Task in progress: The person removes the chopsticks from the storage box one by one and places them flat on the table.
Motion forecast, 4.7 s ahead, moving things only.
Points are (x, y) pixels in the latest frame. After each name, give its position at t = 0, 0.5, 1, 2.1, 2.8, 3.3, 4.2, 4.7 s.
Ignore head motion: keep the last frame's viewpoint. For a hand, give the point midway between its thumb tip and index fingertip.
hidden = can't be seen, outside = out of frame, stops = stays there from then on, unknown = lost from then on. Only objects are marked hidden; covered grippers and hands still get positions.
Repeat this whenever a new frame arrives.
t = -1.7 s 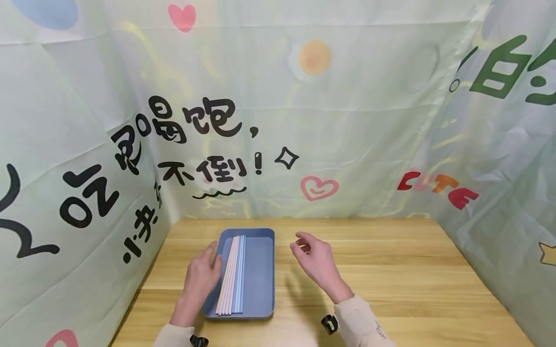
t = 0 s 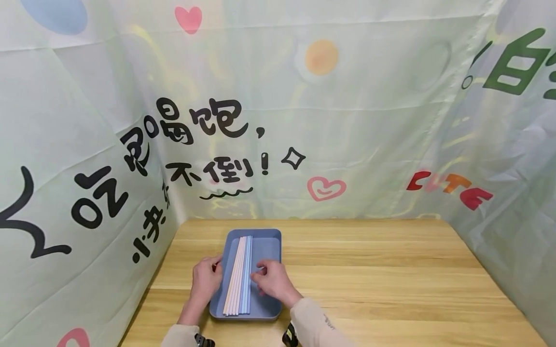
periwinkle blue chopstick: (250, 275) (250, 275) (250, 274) (251, 273) (254, 274) (255, 274) (284, 263) (295, 264)
right hand: (257, 273) (255, 277) (253, 281) (255, 281) (256, 282) (258, 284) (288, 268) (300, 271)

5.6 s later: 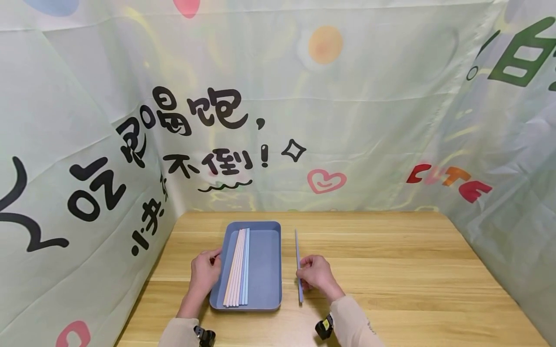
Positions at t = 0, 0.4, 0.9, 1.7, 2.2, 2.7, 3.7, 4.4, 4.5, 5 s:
right hand: (303, 272) (304, 274) (303, 275) (293, 261) (275, 257) (264, 262) (252, 268) (252, 271) stops

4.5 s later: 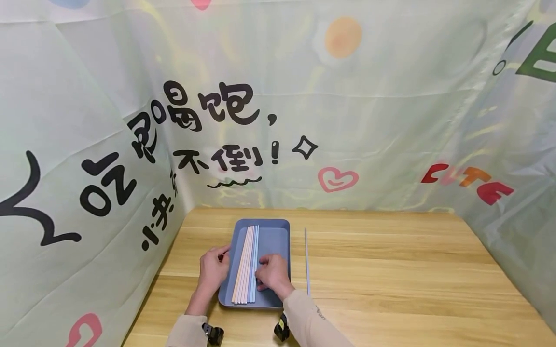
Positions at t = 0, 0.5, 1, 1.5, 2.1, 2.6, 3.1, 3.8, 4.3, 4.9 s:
light blue chopstick: (256, 264) (259, 264) (261, 264) (261, 264) (263, 257) (284, 251) (305, 254) (320, 261) (321, 265) (321, 265)
right hand: (262, 269) (264, 270) (264, 270) (264, 272) (268, 263) (289, 257) (309, 260) (327, 268) (329, 271) (328, 273)

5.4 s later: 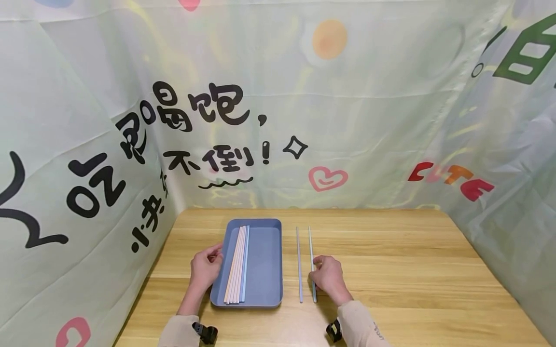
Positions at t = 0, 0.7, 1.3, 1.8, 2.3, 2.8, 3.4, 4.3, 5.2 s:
right hand: (319, 270) (293, 257) (271, 257) (258, 260) (252, 267) (250, 270) (249, 271) (254, 272) (257, 270)

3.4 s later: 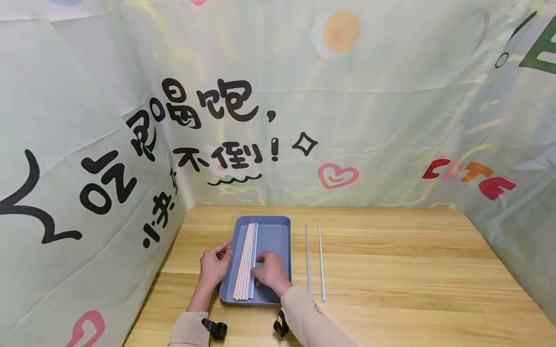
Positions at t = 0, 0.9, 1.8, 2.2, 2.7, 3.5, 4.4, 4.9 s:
light blue chopstick: (255, 261) (258, 261) (262, 260) (268, 253) (283, 248) (315, 249) (332, 257) (333, 261)
right hand: (258, 269) (262, 269) (265, 267) (271, 258) (287, 253) (321, 255) (339, 263) (340, 269)

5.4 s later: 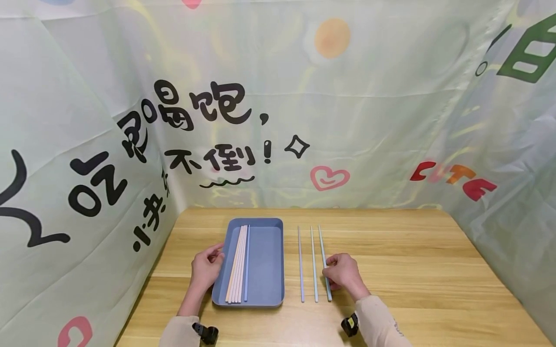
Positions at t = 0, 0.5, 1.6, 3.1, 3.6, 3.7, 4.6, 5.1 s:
right hand: (331, 271) (331, 273) (308, 255) (264, 264) (258, 270) (257, 270) (252, 271) (251, 271)

